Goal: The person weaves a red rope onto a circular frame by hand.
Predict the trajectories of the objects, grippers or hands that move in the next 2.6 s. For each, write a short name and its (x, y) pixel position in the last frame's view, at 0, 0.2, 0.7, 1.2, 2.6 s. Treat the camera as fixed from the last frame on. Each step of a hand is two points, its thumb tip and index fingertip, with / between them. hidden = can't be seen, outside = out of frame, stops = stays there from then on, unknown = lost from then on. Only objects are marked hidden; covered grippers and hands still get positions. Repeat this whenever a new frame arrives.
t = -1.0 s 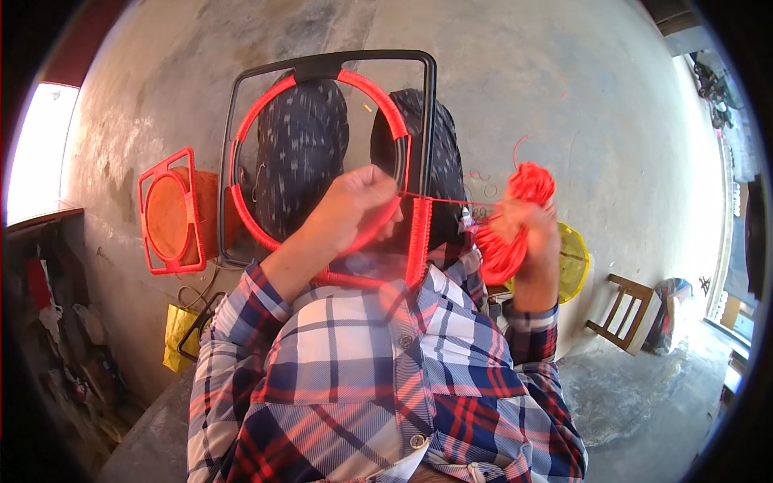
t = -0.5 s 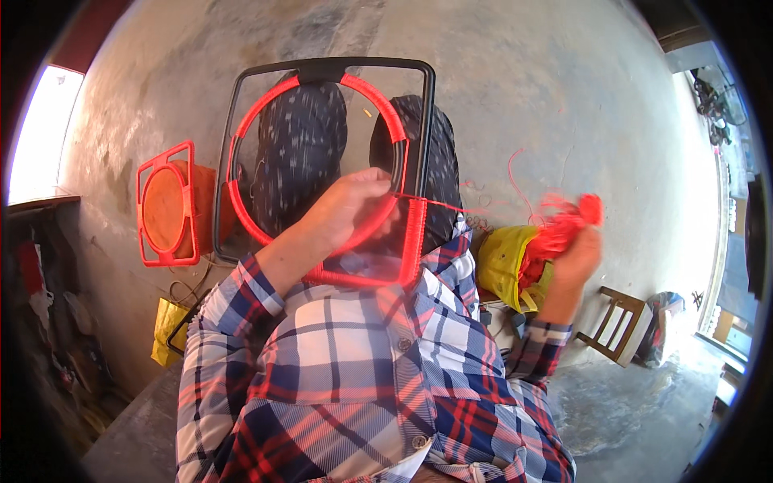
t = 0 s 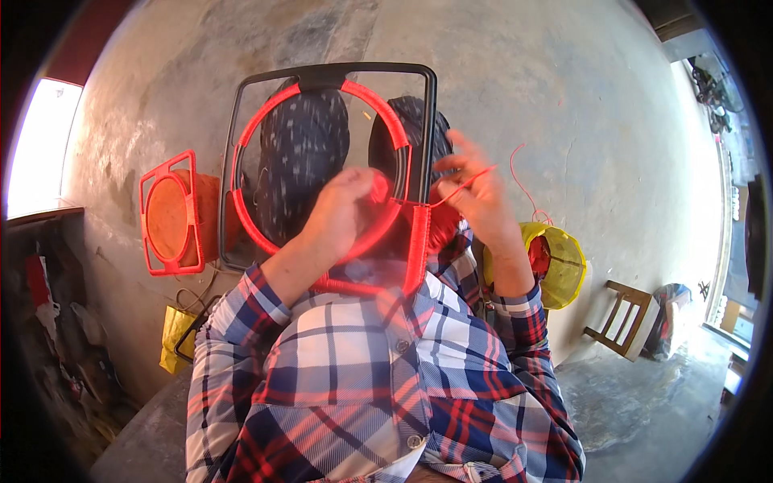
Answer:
red rope bundle: (435, 220) (392, 190) (509, 225) (457, 215) (418, 164)
left hand: (366, 169)/(381, 173) (363, 177)/(371, 175) (371, 170)/(378, 158) (385, 184)/(406, 183) (368, 187)/(376, 170)
right hand: (433, 197)/(440, 147) (405, 199)/(403, 147) (519, 210)/(515, 208) (452, 216)/(449, 205) (420, 182)/(433, 157)

